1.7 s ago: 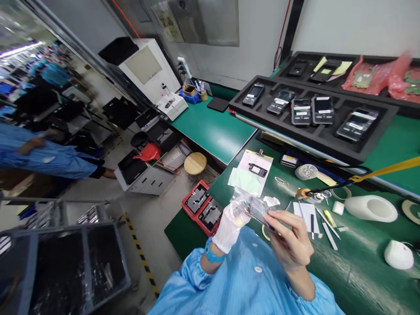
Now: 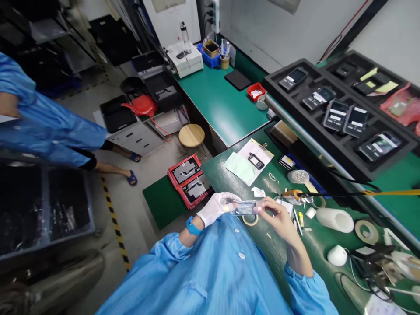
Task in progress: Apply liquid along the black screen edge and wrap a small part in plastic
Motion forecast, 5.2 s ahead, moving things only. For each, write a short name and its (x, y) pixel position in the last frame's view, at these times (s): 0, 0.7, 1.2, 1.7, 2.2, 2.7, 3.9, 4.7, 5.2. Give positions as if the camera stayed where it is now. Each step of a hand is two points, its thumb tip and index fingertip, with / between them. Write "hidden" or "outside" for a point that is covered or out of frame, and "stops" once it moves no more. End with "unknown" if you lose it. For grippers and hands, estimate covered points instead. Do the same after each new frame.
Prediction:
clear plastic bag: (244, 207) (235, 204) (239, 212) (248, 215) (257, 217) (262, 219) (287, 230) (293, 236) (294, 240)
small black-edged screen lens: (247, 207) (251, 194) (225, 174) (225, 174) (225, 174) (225, 174) (270, 216) (277, 223) (279, 225)
left hand: (241, 207)/(239, 202) (230, 200)/(222, 201) (233, 207)/(227, 207) (246, 210)/(240, 208) (230, 194)/(225, 177) (228, 193)/(225, 181) (275, 221)/(265, 217) (279, 225)/(267, 226) (285, 228)/(265, 229)
right hand: (254, 207)/(256, 214) (254, 192)/(256, 198) unknown

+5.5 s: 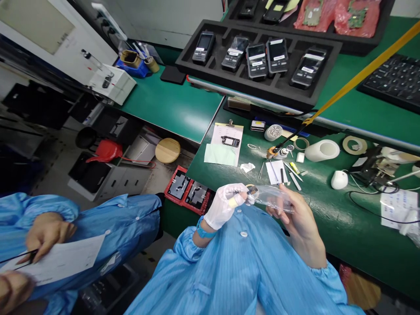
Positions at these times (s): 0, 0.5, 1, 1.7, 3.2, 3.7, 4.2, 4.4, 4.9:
clear plastic bag: (270, 197) (272, 198) (273, 200) (269, 210) (195, 199) (179, 217) (172, 221) (169, 223) (165, 221)
small black-edged screen lens: (246, 192) (248, 191) (247, 193) (230, 206) (191, 203) (176, 225) (169, 229) (166, 231) (162, 228)
left hand: (251, 193)/(247, 200) (249, 195)/(250, 194) (250, 199)/(248, 194) (245, 195)/(249, 203) (201, 205)/(197, 202) (182, 225)/(180, 223) unknown
right hand: (278, 182)/(280, 215) (279, 183)/(278, 215) (279, 185)/(282, 220) (279, 195)/(279, 208) unknown

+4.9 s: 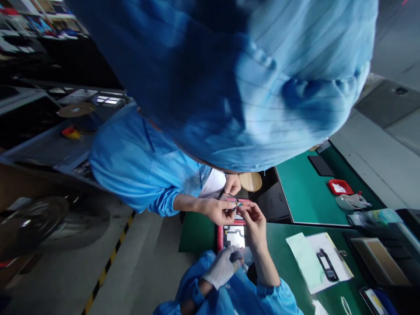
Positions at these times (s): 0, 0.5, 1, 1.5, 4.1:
clear plastic bag: (244, 256) (250, 257) (256, 269) (265, 271) (271, 276)
left hand: (240, 262)/(239, 260) (244, 260)/(243, 258) (251, 271)/(248, 262) unknown
right hand: (241, 206)/(241, 206) (266, 247)/(265, 243) (266, 270)/(259, 272) (274, 271)/(270, 272) (280, 279)/(275, 277)

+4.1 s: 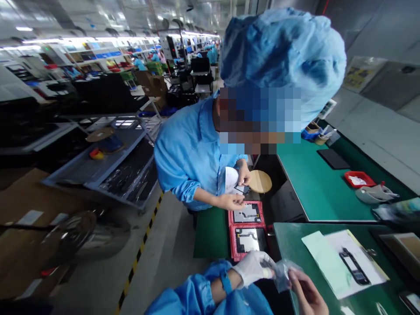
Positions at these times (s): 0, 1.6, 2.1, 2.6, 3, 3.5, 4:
clear plastic bag: (284, 275) (359, 286) (356, 280) (347, 271) hidden hidden hidden
light green paper sheet: (325, 262) (325, 262) (325, 262) (325, 262) (325, 262) (321, 264) (331, 276)
left hand: (277, 279)/(275, 269) (271, 273)/(262, 261) (277, 283)/(270, 269) (275, 287)/(263, 271) (271, 285)/(260, 271) (271, 289)/(261, 274) (260, 284)/(254, 271)
right hand: (291, 276)/(289, 276) (368, 287)/(368, 291) (346, 286)/(356, 290) (336, 274)/(332, 264) (328, 267)/(331, 258) (326, 282)/(328, 287) (340, 285)/(339, 294)

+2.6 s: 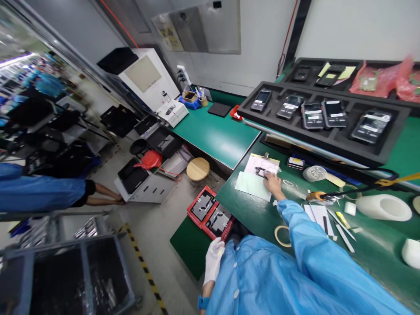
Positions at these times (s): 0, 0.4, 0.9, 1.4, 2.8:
light green paper sheet: (253, 186) (253, 186) (253, 185) (258, 188) (266, 173)
left hand: (224, 245)/(218, 239) (221, 247)/(217, 242) (224, 248)/(220, 242) (219, 251)/(215, 245) (217, 277)/(214, 274)
right hand: (264, 180)/(260, 176) (259, 180)/(258, 173) (265, 189)/(268, 190) (267, 185)/(270, 190) (277, 243)/(277, 241)

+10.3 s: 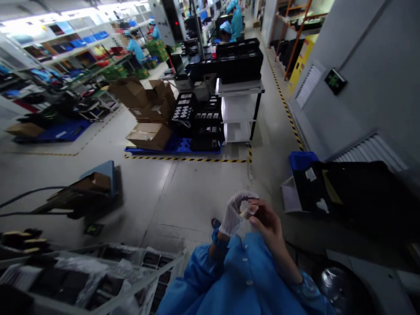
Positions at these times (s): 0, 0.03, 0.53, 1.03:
small black-edged screen lens: (249, 209) (243, 206) (183, 182) (162, 166)
left hand: (251, 197)/(248, 195) (251, 197)/(248, 195) (187, 179)/(183, 174) (163, 168)/(162, 162)
right hand: (249, 216)/(248, 209) (247, 211)/(247, 205) (181, 180)/(185, 184) (157, 161)/(161, 166)

